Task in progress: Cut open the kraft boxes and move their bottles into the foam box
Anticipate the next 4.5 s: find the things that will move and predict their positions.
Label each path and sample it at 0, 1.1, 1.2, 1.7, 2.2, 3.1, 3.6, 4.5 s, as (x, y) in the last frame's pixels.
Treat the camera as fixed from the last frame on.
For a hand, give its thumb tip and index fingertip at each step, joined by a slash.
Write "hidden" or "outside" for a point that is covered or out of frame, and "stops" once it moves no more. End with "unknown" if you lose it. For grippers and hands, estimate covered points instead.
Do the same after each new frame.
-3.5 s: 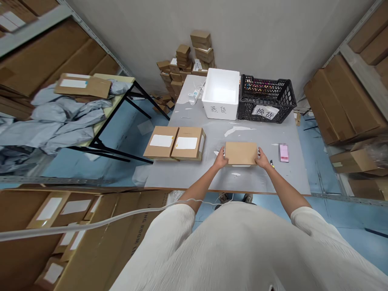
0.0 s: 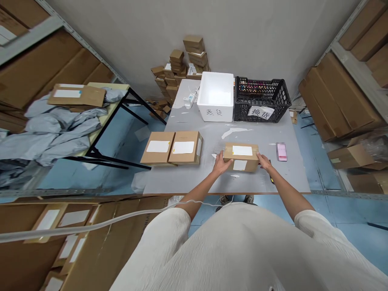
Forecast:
small kraft box with white label: (241, 157) (240, 148) (239, 148) (239, 147) (239, 147) (224, 149) (237, 154) (237, 156)
yellow and black utility knife: (271, 176) (271, 176) (271, 176) (271, 176) (271, 176) (271, 176) (271, 176) (275, 166)
left hand: (231, 159)/(224, 150) (245, 152)/(242, 143) (243, 150)/(240, 141) (230, 151)/(231, 143) (242, 154)/(247, 146) (211, 152)/(210, 144) (223, 159)/(224, 152) (223, 160)/(220, 153)
right hand: (258, 152)/(257, 156) (252, 147)/(249, 144) (246, 149)/(246, 144) (243, 150)/(252, 141) (252, 147)/(251, 143) (236, 153)/(239, 149) (251, 159)/(252, 153) (269, 173)/(272, 170)

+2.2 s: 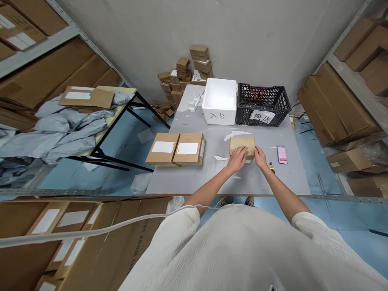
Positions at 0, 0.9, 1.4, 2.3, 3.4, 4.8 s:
small kraft box with white label: (242, 149) (227, 151) (239, 156) stops
yellow and black utility knife: (272, 169) (272, 169) (272, 169) (275, 168) (240, 152) (226, 155)
left hand: (244, 155)/(249, 148) (214, 153)/(214, 145) (226, 161)/(226, 154) (226, 162)/(223, 155) (229, 170)/(235, 162) (227, 172)/(234, 163)
right hand: (254, 148)/(253, 146) (239, 155)/(241, 151) (253, 161)/(254, 155) (270, 175)/(273, 173) (249, 155)/(246, 153) (238, 155)/(237, 155)

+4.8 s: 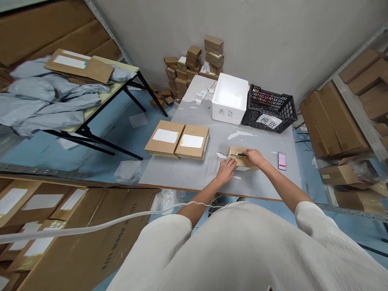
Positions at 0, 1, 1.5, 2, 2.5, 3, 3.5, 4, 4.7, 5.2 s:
yellow and black utility knife: (240, 154) (258, 156) (272, 159) (275, 159) (272, 159) (272, 163) (275, 162) (272, 164) (271, 163) (271, 157)
left hand: (231, 171)/(239, 163) (233, 169)/(238, 160) (236, 165)/(238, 159) (249, 166)/(252, 161) (249, 168)/(252, 160) (249, 168)/(252, 160) (251, 161)/(253, 155) (249, 156)/(252, 150) stops
right hand: (245, 156)/(242, 156) (261, 157)/(259, 159) (275, 161)/(272, 161) (277, 162)/(273, 160) (273, 160)/(267, 159) (271, 164)/(267, 166) (272, 163)/(271, 164) (270, 167)/(266, 161) (268, 166)/(265, 161) (269, 160)/(267, 156)

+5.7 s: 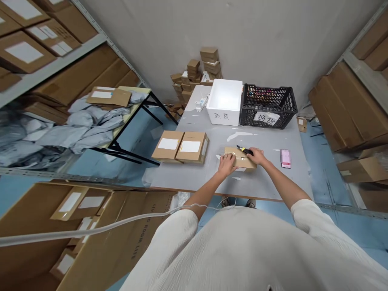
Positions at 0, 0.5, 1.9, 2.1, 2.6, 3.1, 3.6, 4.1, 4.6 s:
small kraft box with white label: (240, 159) (239, 159) (232, 156) stops
yellow and black utility knife: (246, 150) (249, 156) (258, 157) (257, 157) (254, 158) (262, 166) (262, 160) (255, 163) (258, 163)
left hand: (238, 167)/(237, 158) (230, 159)/(231, 156) (235, 166)/(243, 157) (240, 167)/(242, 157) (239, 168)/(242, 159) (239, 168)/(242, 159) (239, 157)/(242, 152) stops
right hand: (247, 154)/(246, 152) (249, 160)/(250, 158) (256, 156)/(256, 159) (257, 159)/(257, 159) (257, 159)/(255, 159) (257, 167)/(261, 169) (261, 159)/(261, 162) (258, 167)/(255, 161) (259, 166)/(256, 160)

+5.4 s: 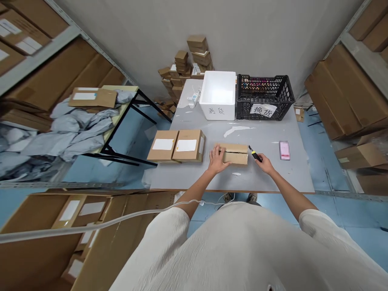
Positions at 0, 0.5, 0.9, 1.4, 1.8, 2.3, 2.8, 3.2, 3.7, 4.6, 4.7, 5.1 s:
small kraft box with white label: (232, 154) (236, 159) (240, 159) (240, 154) stops
yellow and black utility knife: (255, 154) (255, 151) (261, 150) (259, 153) (261, 150) (261, 148) (251, 145) (240, 153) (237, 152) (242, 152) (243, 153) (258, 151)
left hand: (231, 163)/(226, 149) (231, 160)/(224, 151) (231, 153)/(228, 149) (232, 166)/(225, 150) (230, 164)/(227, 154) (230, 158)/(226, 148) (229, 159)/(227, 151) (229, 164)/(232, 159) stops
right hand: (255, 160)/(256, 156) (252, 155)/(253, 152) (259, 152)/(261, 151) (257, 155)/(259, 154) (259, 152)/(261, 152) (259, 149)/(261, 148) (255, 147)/(252, 147) (242, 155)/(239, 153) (239, 154)/(237, 154) (243, 153)/(242, 154) (245, 154)/(243, 154) (259, 154)/(258, 155)

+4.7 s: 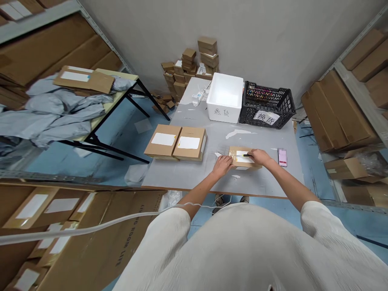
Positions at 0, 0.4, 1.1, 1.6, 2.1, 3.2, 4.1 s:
small kraft box with white label: (245, 158) (245, 158) (247, 158) (246, 157) (239, 156) stops
yellow and black utility knife: (247, 155) (262, 156) (272, 159) (274, 155) (264, 158) (262, 163) (263, 158)
left hand: (233, 165)/(235, 162) (233, 164)/(236, 160) (240, 164)/(242, 158) (250, 167)/(252, 159) (241, 165)/(245, 158) (240, 165)/(244, 157) (244, 156)/(245, 150)
right hand: (249, 156)/(247, 156) (263, 158)/(261, 159) (275, 160)/(271, 160) (277, 157)/(273, 156) (269, 159)/(264, 158) (261, 164)/(259, 166) (266, 158)/(264, 158)

